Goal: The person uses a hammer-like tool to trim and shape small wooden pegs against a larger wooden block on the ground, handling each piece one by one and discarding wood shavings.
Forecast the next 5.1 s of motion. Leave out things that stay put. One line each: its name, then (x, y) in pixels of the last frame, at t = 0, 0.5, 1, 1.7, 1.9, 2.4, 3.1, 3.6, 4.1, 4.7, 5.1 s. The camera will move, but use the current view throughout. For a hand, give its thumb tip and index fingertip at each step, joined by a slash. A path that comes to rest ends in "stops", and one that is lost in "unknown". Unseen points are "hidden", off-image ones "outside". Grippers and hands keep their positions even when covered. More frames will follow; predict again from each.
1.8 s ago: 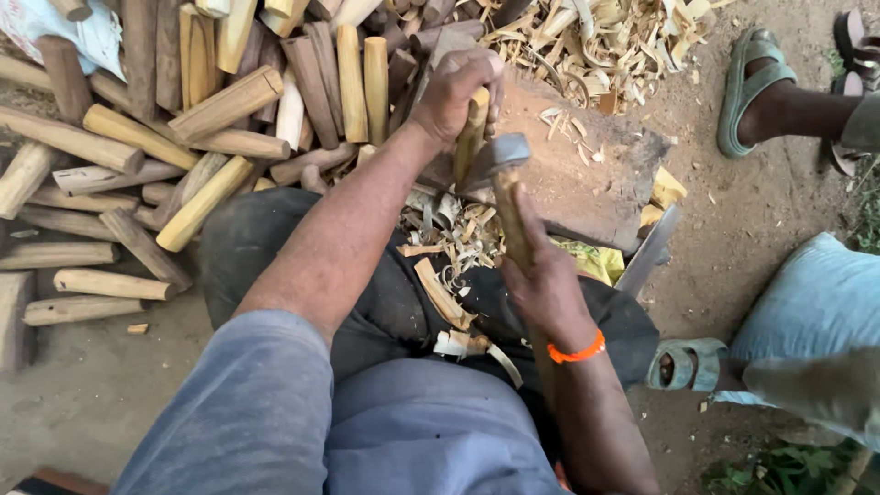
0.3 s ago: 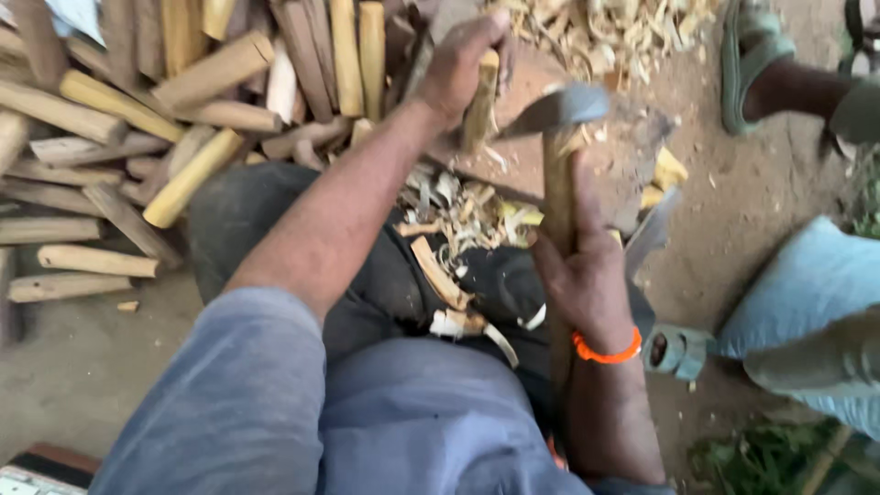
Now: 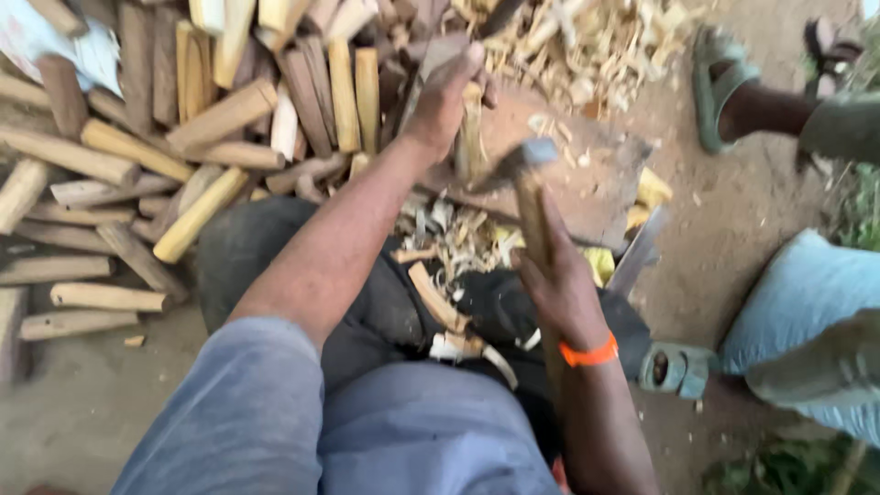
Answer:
adze hammer with wooden handle: (533, 220) (555, 214) (537, 219) (619, 234) (624, 224) (622, 222) (628, 227) (743, 233) (686, 212) (696, 195) (723, 196)
pale wooden peg: (470, 133) (435, 156) (459, 239) (714, 245) (693, 234) (571, 124) (531, 115) (528, 99) (507, 127) (501, 136) (499, 139)
left hand: (473, 54)/(484, 86) (453, 163)/(444, 139) (461, 194)/(469, 216) (729, 279)/(737, 214) (723, 258)/(720, 198) (586, 146)/(582, 100) (550, 114)/(544, 103) (569, 42)/(561, 56) (540, 61)/(536, 95) (534, 80)/(534, 102) (534, 87)/(533, 105)
right hand: (518, 264)/(544, 189) (535, 261)/(582, 192) (521, 261)/(565, 191) (587, 249)/(659, 192) (592, 249)/(662, 188) (590, 253)/(654, 193) (592, 257)/(658, 195) (667, 269)/(801, 177) (627, 253)/(717, 152) (635, 225)/(767, 131) (650, 236)/(783, 146)

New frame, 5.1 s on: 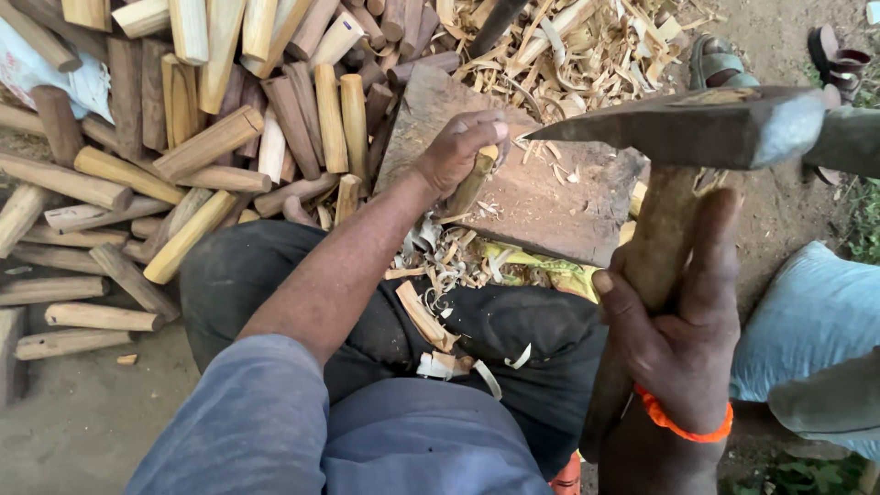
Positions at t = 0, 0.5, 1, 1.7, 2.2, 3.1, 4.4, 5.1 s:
adze hammer with wooden handle: (663, 247) (657, 244) (632, 238) (572, 233) (545, 320) (558, 244) (580, 218) (507, 237)
pale wooden peg: (472, 180) (473, 182) (477, 188) (472, 194) (495, 277) (479, 173) (466, 161) (464, 165)
left hand: (502, 133)/(503, 149) (506, 132)/(504, 153) (506, 142)/(506, 159) (499, 144)/(490, 161) (497, 295)/(492, 263) (504, 119)/(507, 127) (489, 115)/(487, 127) (490, 122)/(484, 131)
right hand: (601, 283)/(712, 202) (602, 274)/(713, 191) (591, 275)/(684, 191) (546, 283)/(590, 200) (544, 363)/(557, 300) (544, 296)/(576, 222) (551, 271)/(612, 190) (502, 284)/(511, 207)

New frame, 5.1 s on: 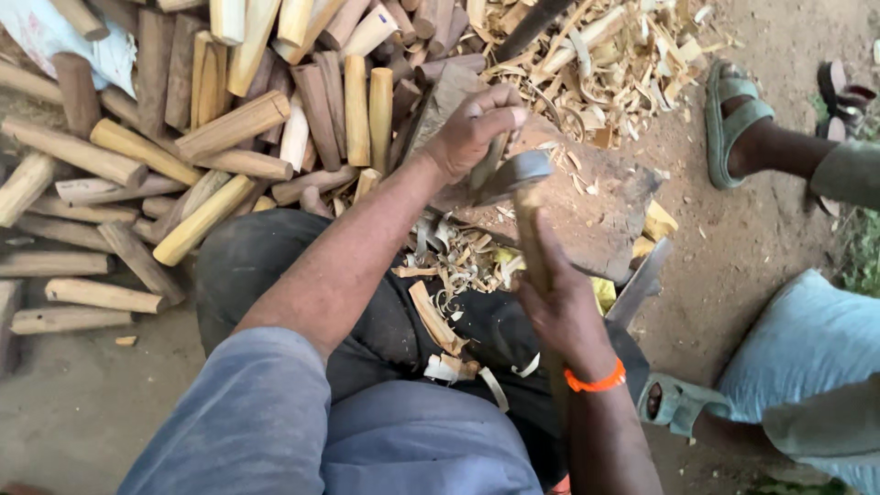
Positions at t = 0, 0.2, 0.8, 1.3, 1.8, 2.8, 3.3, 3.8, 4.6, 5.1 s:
adze hammer with wooden handle: (532, 234) (599, 222) (586, 227) (580, 238) (551, 221) (615, 256) (644, 269) (627, 261) (619, 248) (619, 224)
pale wooden peg: (490, 155) (484, 157) (485, 156) (488, 156) (483, 153) (491, 151) (526, 153) (559, 189) (549, 242) (431, 203)
left hand: (522, 113)/(513, 121) (519, 114)/(511, 129) (514, 114)/(513, 132) (517, 108)/(517, 125) (510, 109)/(502, 120) (516, 134)/(502, 103) (529, 106)/(513, 97) (517, 208)/(505, 178) (555, 267)/(548, 209) (418, 183)/(440, 181)
right hand: (521, 281)/(541, 204) (564, 279)/(622, 200) (563, 278)/(631, 201) (554, 281)/(619, 212) (532, 272)/(581, 203) (585, 290)/(650, 234) (609, 297)/(681, 243) (592, 291)/(664, 238) (585, 278)/(655, 220) (590, 266)/(639, 217)

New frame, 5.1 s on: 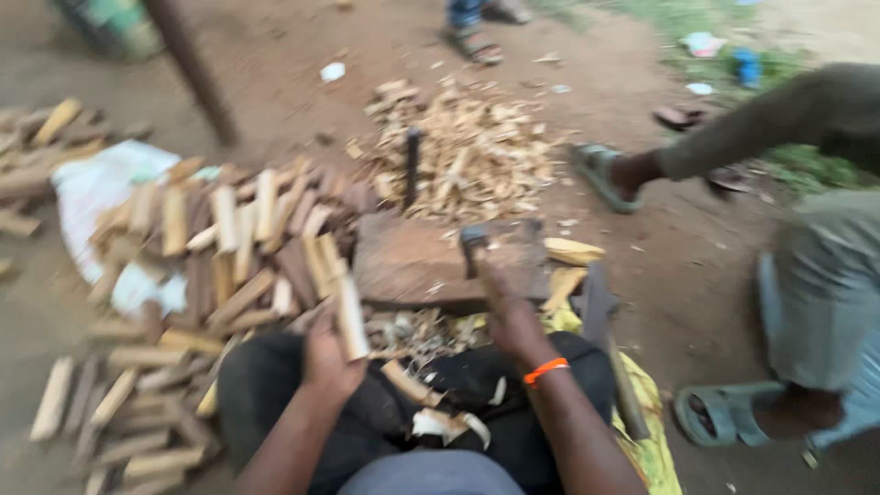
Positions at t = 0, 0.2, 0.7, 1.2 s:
adze hammer with wooden handle: (485, 275) (472, 264) (471, 247) (463, 257)
pale wooden peg: (349, 313) (279, 305) (128, 365) (117, 413)
left hand: (333, 303)/(350, 299) (262, 303)/(283, 293) (103, 360)/(119, 338) (104, 437)/(102, 387)
right hand: (494, 314)/(491, 264) (484, 313)/(479, 258) (491, 303)/(474, 242) (481, 303)/(465, 251)

